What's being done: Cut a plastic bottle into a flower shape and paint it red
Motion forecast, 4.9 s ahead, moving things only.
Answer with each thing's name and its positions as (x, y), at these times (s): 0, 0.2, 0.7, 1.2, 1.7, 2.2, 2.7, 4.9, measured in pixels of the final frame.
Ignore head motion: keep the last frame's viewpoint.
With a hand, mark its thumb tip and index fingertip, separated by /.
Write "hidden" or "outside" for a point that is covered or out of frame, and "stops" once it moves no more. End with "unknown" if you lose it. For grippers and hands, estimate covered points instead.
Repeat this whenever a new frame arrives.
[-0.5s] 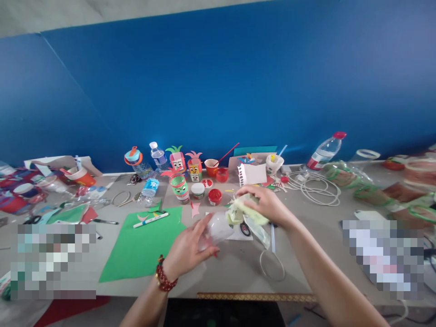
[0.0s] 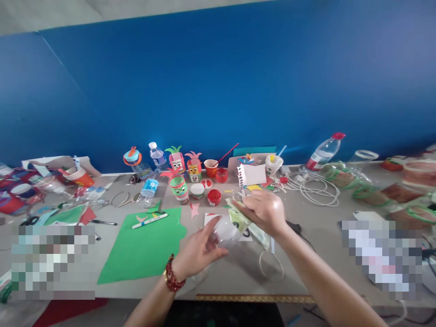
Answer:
clear plastic bottle: (222, 236) (222, 251) (223, 235) (232, 253) (222, 224) (228, 233) (215, 256) (226, 199)
pale green plastic bottle label: (245, 218) (247, 220) (245, 213) (244, 203) (233, 196) (245, 194) (279, 180) (267, 206)
left hand: (226, 252)/(219, 217) (233, 260)/(230, 224) (230, 248)/(221, 216) (240, 247)/(236, 221) (229, 233)/(213, 207) (232, 242)/(227, 214) (208, 254)/(222, 225) (229, 209)/(216, 185)
right hand: (235, 203)/(256, 215) (243, 203)/(267, 225) (234, 202)/(253, 207) (247, 190)/(259, 205) (227, 197)/(234, 201) (241, 188)/(248, 198) (262, 172)/(260, 176) (279, 192)/(281, 186)

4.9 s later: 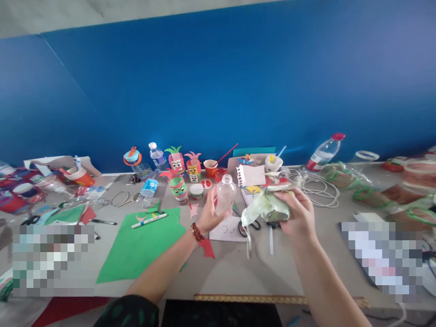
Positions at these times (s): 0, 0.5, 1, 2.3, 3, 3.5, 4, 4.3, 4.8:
clear plastic bottle: (224, 200) (226, 198) (226, 198) (226, 198) (226, 198) (227, 207) (220, 217) (213, 218) (209, 214)
pale green plastic bottle label: (264, 207) (219, 249) (207, 262) hidden hidden hidden hidden hidden hidden
left hand: (228, 210)/(215, 185) (212, 223)/(215, 208) (207, 221)/(206, 213) unknown
right hand: (277, 192)/(279, 187) (217, 232)/(210, 226) (197, 270)/(193, 239) (210, 239)/(204, 239) (238, 207)/(238, 195) (226, 202)/(224, 196) (220, 213)/(218, 209) (222, 220)/(216, 215) (248, 207)/(246, 205)

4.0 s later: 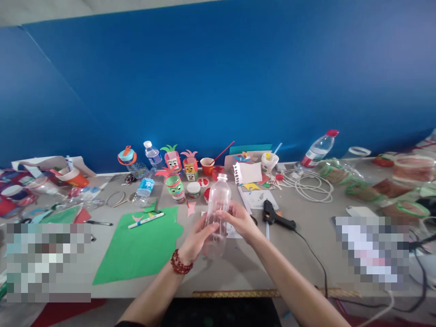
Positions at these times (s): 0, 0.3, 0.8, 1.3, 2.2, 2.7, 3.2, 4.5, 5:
clear plastic bottle: (217, 214) (211, 216) (207, 213) (209, 218) (216, 221) (215, 223) (216, 221) stops
slim craft knife: (245, 200) (245, 200) (245, 200) (239, 200) (234, 221) (231, 234) (223, 229) stops
left hand: (218, 222)/(220, 214) (210, 221)/(214, 214) (206, 216)/(209, 213) (209, 223)/(210, 217) (210, 229)/(205, 227) (209, 235)/(207, 220) (213, 236)/(206, 220) (211, 231)/(205, 220) (210, 231)/(205, 221)
right hand: (217, 211)/(215, 207) (219, 218)/(214, 213) (245, 204)/(244, 203) (246, 198)/(244, 193) (244, 235)/(236, 221) (235, 242)/(227, 232) (233, 245)/(221, 230) (231, 248)/(220, 231) (231, 249)/(221, 232)

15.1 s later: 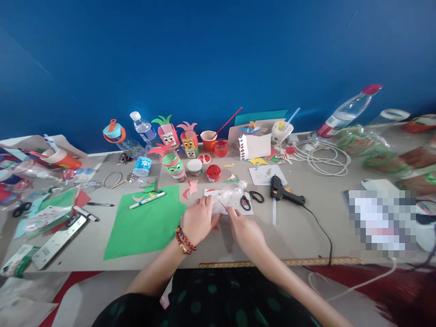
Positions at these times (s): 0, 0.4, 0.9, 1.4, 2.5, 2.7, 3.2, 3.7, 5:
right hand: (237, 223)/(230, 214) (237, 223)/(230, 214) (240, 225)/(235, 219) (241, 224)/(233, 213) (235, 219)/(230, 214) (237, 217)/(232, 212) (239, 220)/(232, 210) (238, 220)/(232, 213) (235, 214)/(231, 210)

